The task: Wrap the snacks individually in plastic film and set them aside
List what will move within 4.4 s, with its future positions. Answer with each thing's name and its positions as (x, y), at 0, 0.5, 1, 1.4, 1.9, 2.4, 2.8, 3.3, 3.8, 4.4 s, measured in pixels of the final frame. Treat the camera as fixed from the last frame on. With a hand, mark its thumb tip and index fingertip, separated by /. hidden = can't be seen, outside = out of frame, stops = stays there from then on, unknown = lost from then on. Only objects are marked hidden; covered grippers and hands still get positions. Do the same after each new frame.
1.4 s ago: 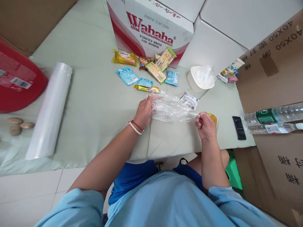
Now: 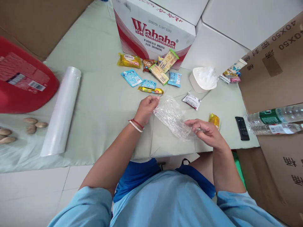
clear plastic film sheet: (172, 117) (170, 119) (166, 129) (154, 127) (160, 130) (162, 132) (161, 133) (165, 133) (159, 132) (160, 129)
left hand: (159, 95)/(159, 101) (179, 120)/(172, 129) (165, 128)/(161, 132) (132, 127)/(132, 134) (157, 131)/(164, 129) (160, 120)/(161, 110) unknown
right hand: (195, 131)/(194, 132) (172, 140)/(163, 139) (175, 124)/(178, 118) (187, 120)/(187, 121) (184, 120)/(185, 122) (186, 133)/(185, 121) (187, 130)/(187, 124) (195, 144)/(194, 143) (171, 118)/(172, 108) (161, 82)/(165, 72)

